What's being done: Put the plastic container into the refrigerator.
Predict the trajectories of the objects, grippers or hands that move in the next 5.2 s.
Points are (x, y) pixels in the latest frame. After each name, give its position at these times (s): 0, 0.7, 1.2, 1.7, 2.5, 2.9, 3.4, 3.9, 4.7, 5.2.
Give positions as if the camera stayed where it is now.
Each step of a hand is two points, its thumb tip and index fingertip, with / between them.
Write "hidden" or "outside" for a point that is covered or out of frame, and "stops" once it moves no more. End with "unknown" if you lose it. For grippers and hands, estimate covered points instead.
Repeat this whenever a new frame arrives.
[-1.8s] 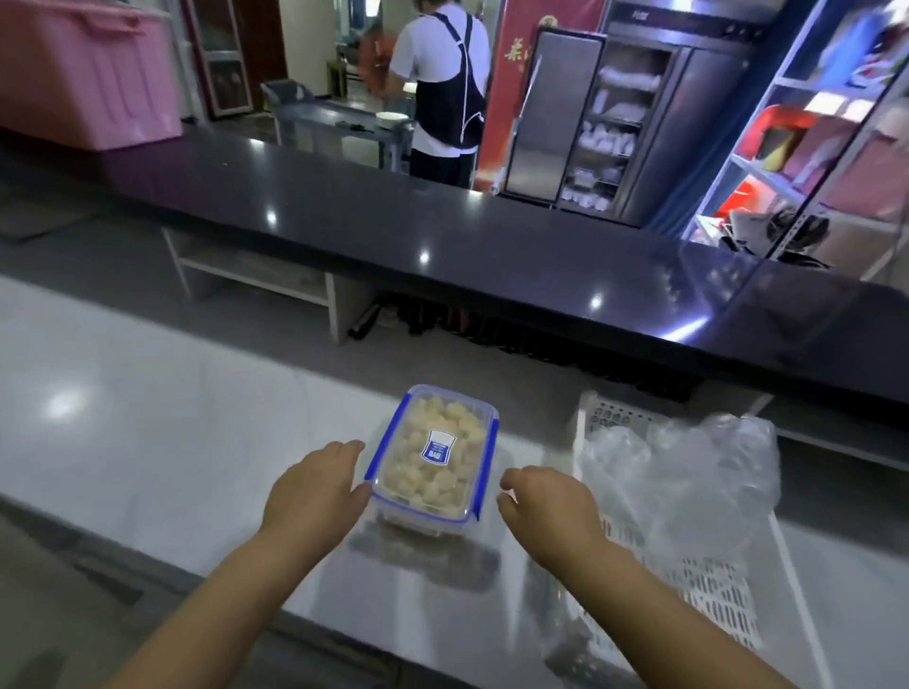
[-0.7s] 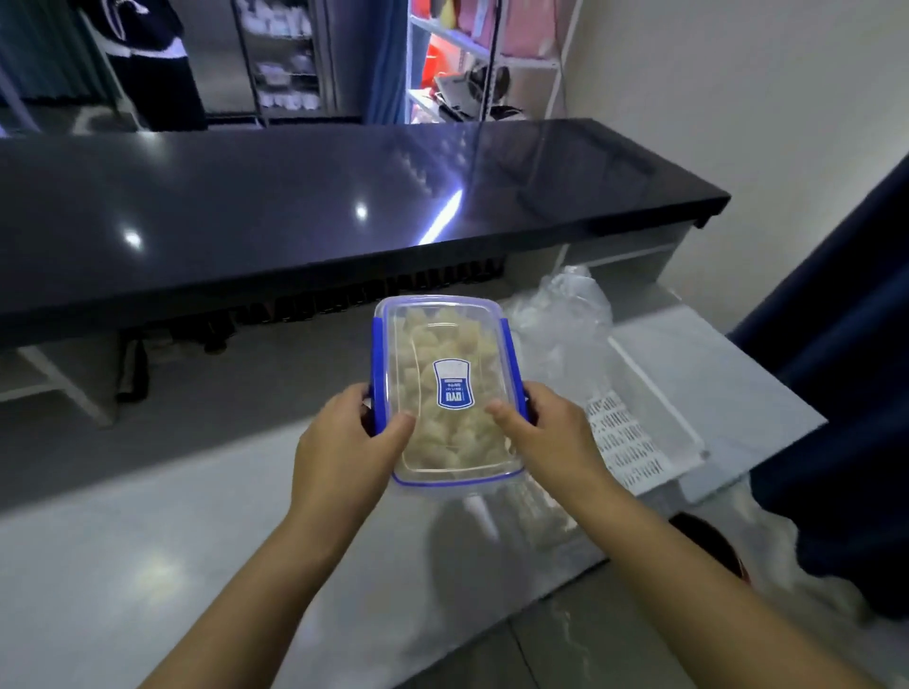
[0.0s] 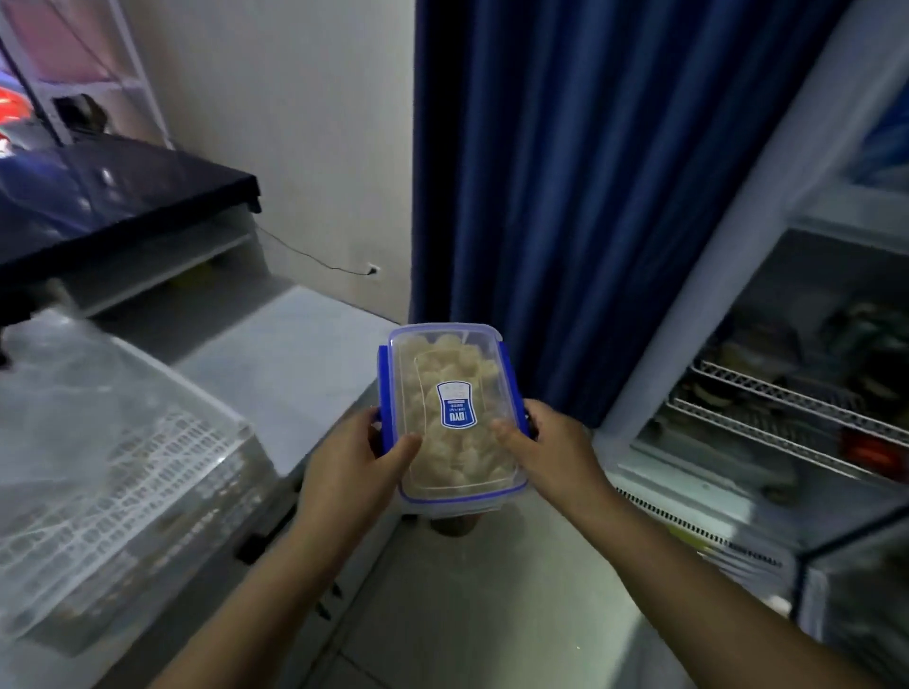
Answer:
clear food container with blue clips: (453, 415) (678, 379) (759, 377) (793, 343) (769, 322) stops
glass refrigerator door: (864, 604) (864, 604) (864, 604) (864, 604) (864, 604) (864, 604) (864, 604) (864, 604) outside outside
left hand: (418, 431)/(405, 412) (660, 369)/(649, 359) (739, 356)/(733, 354) (802, 343)/(787, 328) (762, 324)/(770, 305) (769, 327)/(771, 318) (754, 336)/(758, 339) outside outside outside
right hand: (489, 417)/(493, 415) (714, 389)/(719, 402) (796, 384)/(799, 373) (833, 347)/(846, 350) (804, 339)/(806, 324) (818, 356)/(815, 343) (865, 424)/(867, 407) outside outside outside

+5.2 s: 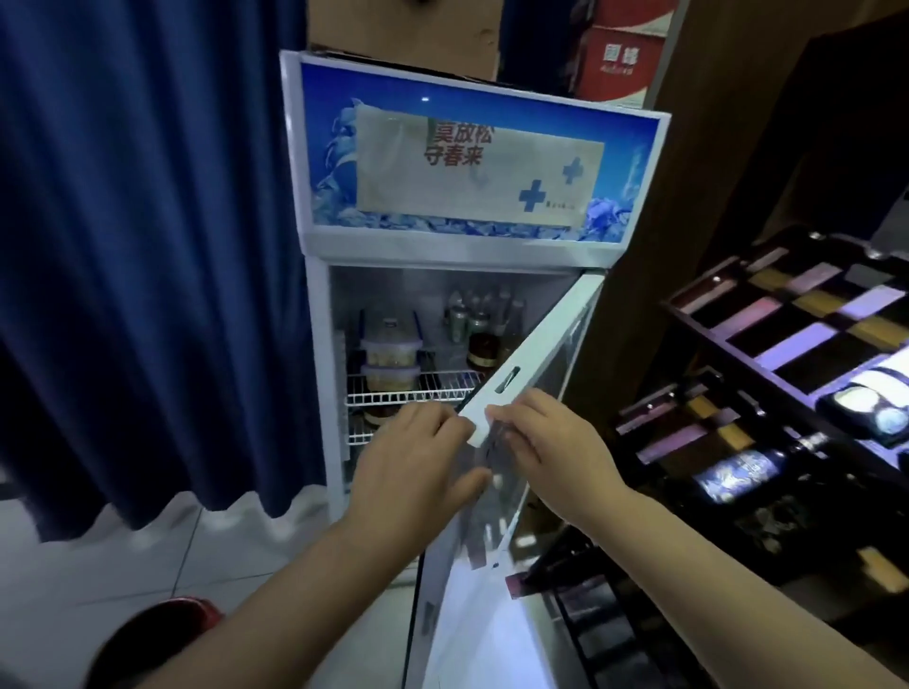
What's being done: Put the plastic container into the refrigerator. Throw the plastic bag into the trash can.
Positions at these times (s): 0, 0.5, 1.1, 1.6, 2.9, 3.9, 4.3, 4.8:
glass refrigerator door: (504, 490) (458, 418) (464, 374) (456, 357) hidden hidden hidden hidden
left hand: (485, 487)/(468, 445) (325, 349)/(322, 333) (302, 282)/(300, 271) (306, 275)/(298, 276) unknown
right hand: (508, 431)/(489, 411) (379, 348)/(364, 317) (371, 320)/(356, 307) (366, 302)/(356, 300) outside unknown

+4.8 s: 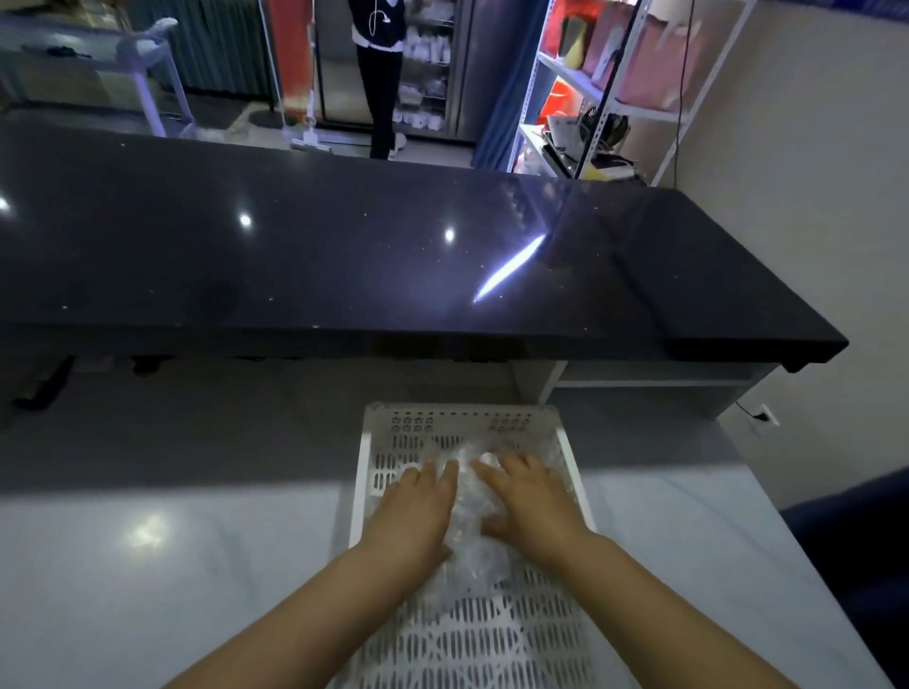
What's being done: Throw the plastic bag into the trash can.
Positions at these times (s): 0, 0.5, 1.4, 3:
clear plastic bag: (467, 519) (482, 514) outside outside
left hand: (444, 537)/(452, 452) (442, 504)/(461, 488) outside outside
right hand: (474, 516)/(470, 454) (500, 509)/(487, 488) outside outside

